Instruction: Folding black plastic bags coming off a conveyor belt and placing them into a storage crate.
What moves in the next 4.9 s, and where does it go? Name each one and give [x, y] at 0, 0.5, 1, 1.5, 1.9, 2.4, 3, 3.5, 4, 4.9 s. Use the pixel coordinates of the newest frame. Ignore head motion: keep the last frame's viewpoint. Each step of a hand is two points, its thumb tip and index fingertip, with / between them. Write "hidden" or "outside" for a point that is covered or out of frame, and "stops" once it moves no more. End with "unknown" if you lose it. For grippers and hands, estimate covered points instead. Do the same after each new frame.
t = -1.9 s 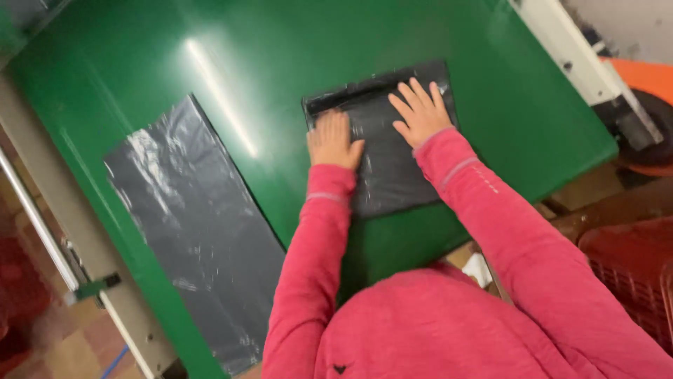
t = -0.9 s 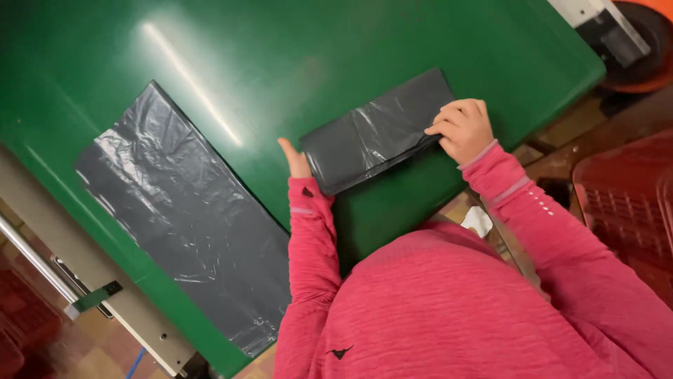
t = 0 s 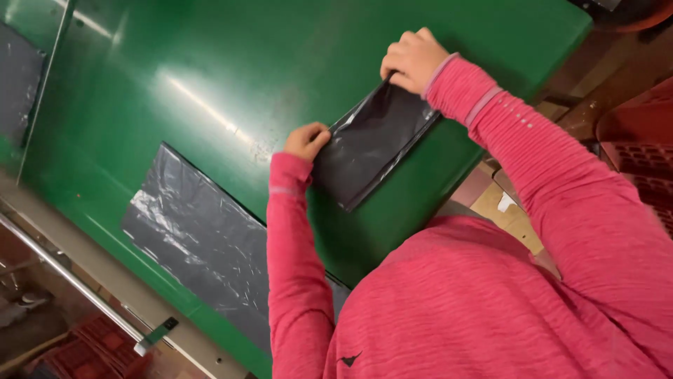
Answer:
black plastic bag: [373, 142] [390, 128] [408, 110] [411, 90] [401, 113] [382, 129] stops
black plastic bag: [210, 244] [210, 244] [210, 244] [210, 244] [210, 244] [210, 244] [269, 267] [259, 272] [250, 270] [239, 256]
left hand: [328, 135]/[329, 136] [369, 141]/[358, 112] [385, 169]/[376, 139] [385, 165]/[383, 160] [363, 128]/[376, 130] [337, 256]/[312, 248] [264, 327]/[259, 323] [277, 327]/[272, 320] [277, 327]/[274, 326] [289, 329]/[267, 322]
right hand: [388, 83]/[386, 81] [394, 88]/[390, 80] [416, 121]/[412, 83] [414, 158]/[395, 132] [434, 130]/[438, 134] [411, 173]/[413, 167] [315, 279]/[307, 284] [317, 286]/[304, 287] [315, 292]/[296, 285] [314, 275]/[304, 273]

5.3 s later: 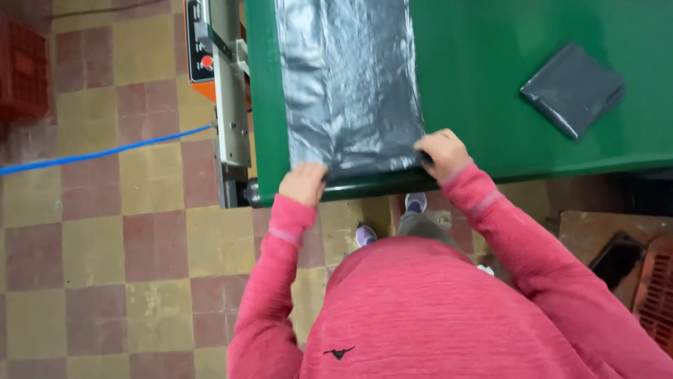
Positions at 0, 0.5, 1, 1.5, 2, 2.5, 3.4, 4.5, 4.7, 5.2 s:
black plastic bag: [572, 91] [572, 91] [572, 91] [572, 91] [572, 91] [572, 91] [572, 91] [572, 91] [572, 91] [518, 84]
black plastic bag: [350, 82] [365, 114] [341, 87] [341, 87] [335, 108] [333, 128] [360, 123] [399, 139] [491, 96] [477, 77]
left hand: [322, 183]/[322, 172] [303, 108]/[300, 106] [279, 146]/[283, 143] [288, 140]/[284, 142] [325, 144]/[307, 124] [292, 119]/[307, 113] [314, 170]/[311, 163] [397, 125]/[393, 121] [488, 71]/[477, 69] [476, 59]/[463, 42]
right hand: [421, 164]/[417, 147] [442, 93]/[446, 89] [392, 20]/[395, 26] [408, 131]/[424, 115] [374, 80]/[376, 54] [348, 75]/[346, 63] [377, 161]/[366, 141] [404, 157]/[408, 148] [505, 113]/[537, 102] [498, 96]/[540, 81]

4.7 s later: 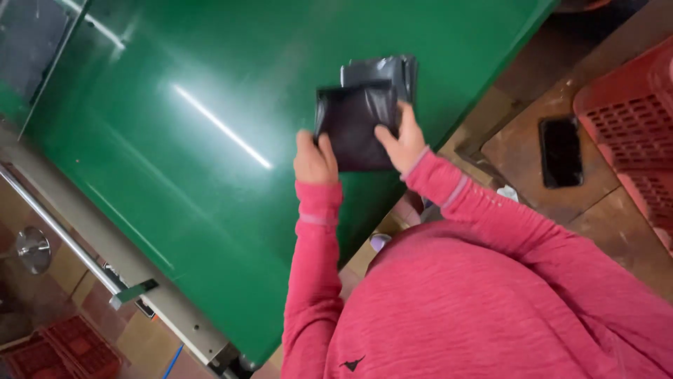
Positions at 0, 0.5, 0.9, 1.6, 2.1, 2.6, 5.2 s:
black plastic bag: [383, 74] [364, 97] [351, 113] outside hidden hidden hidden
black plastic bag: [357, 126] [349, 109] [350, 107] outside outside outside hidden
left hand: [321, 134]/[316, 138] [330, 108]/[310, 108] [340, 108]/[318, 107] outside outside outside [227, 280]/[195, 294]
right hand: [378, 128]/[391, 98] [370, 111]/[387, 74] [376, 113]/[393, 79] outside outside outside unknown

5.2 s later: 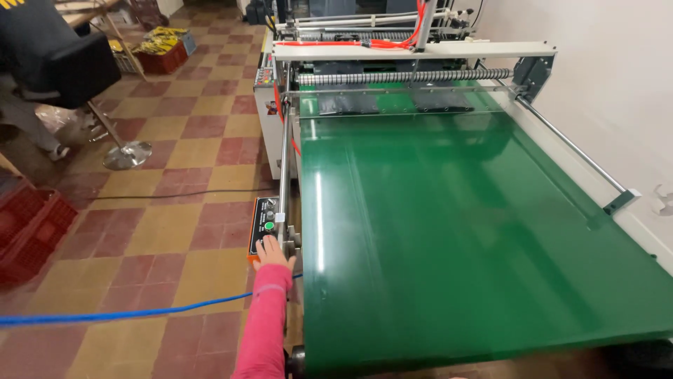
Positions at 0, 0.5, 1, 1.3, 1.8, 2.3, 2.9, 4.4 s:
black plastic bag: [444, 99] [444, 99] [444, 99] [444, 99] [444, 99] [444, 99] [444, 99] [586, 279]
left hand: [295, 257]/[268, 235] outside/[436, 354] outside outside/[457, 378] [499, 376]/[501, 350] [469, 357]/[465, 349] [457, 369]/outside outside/[624, 378]

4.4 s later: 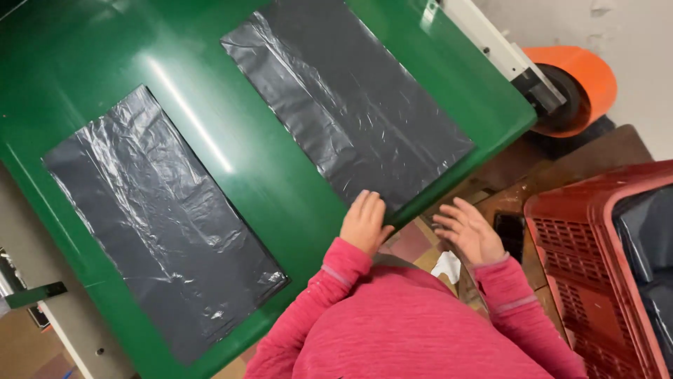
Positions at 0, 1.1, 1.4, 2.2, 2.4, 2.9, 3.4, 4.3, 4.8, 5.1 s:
black plastic bag: [347, 100] [343, 132] [339, 131] [332, 110] [350, 127] [373, 142] [363, 163] [400, 178] stops
black plastic bag: [163, 221] [163, 221] [163, 221] [163, 221] [163, 221] [163, 221] [163, 221] [224, 247] [225, 250] [251, 247]
left hand: [388, 228]/[383, 201] [336, 232]/[334, 224] [273, 122]/[268, 119] [346, 143]/[342, 124] [271, 148]/[304, 134] [343, 195]/[336, 180] [330, 159]/[343, 176] [222, 332]/[219, 326] [256, 351]/[242, 335] outside/[228, 366]
right hand: [469, 212]/[454, 193] [467, 144]/[460, 151] [400, 50]/[394, 85] [357, 71]/[357, 63] [403, 127]/[396, 123] [371, 191]/[359, 165] [384, 191]/[385, 190] [301, 260]/[304, 252] [286, 279]/[281, 251] [355, 272]/[350, 278]

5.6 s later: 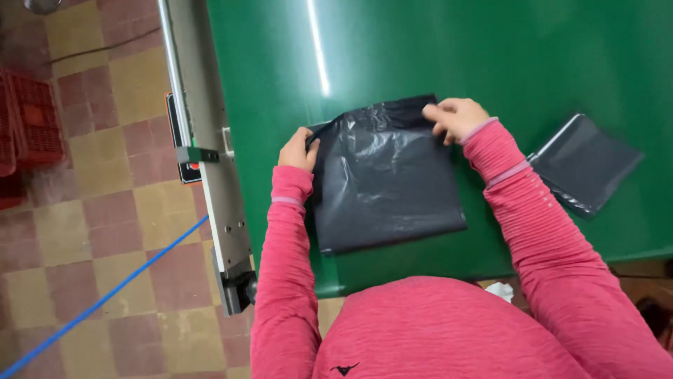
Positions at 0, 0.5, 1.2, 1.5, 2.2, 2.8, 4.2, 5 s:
black plastic bag: [585, 164] [585, 164] [585, 164] [585, 164] [585, 164] [580, 129] hidden hidden
black plastic bag: [387, 174] [382, 176] [368, 167] [380, 162] [393, 178] [498, 106] hidden hidden
black plastic bag: hidden hidden hidden hidden hidden hidden outside [627, 143]
left hand: [318, 140]/[310, 136] [332, 131]/[316, 120] [335, 223]/[310, 196] [351, 234]/[348, 231] [416, 179]/[400, 172] [549, 105]/[532, 101] [615, 248]/[639, 229] [564, 237]/[593, 226]
right hand: [430, 108]/[435, 110] [405, 115]/[410, 95] [431, 199]/[430, 195] [409, 235]/[400, 211] [434, 216]/[430, 203] [583, 140]/[632, 134] outside outside

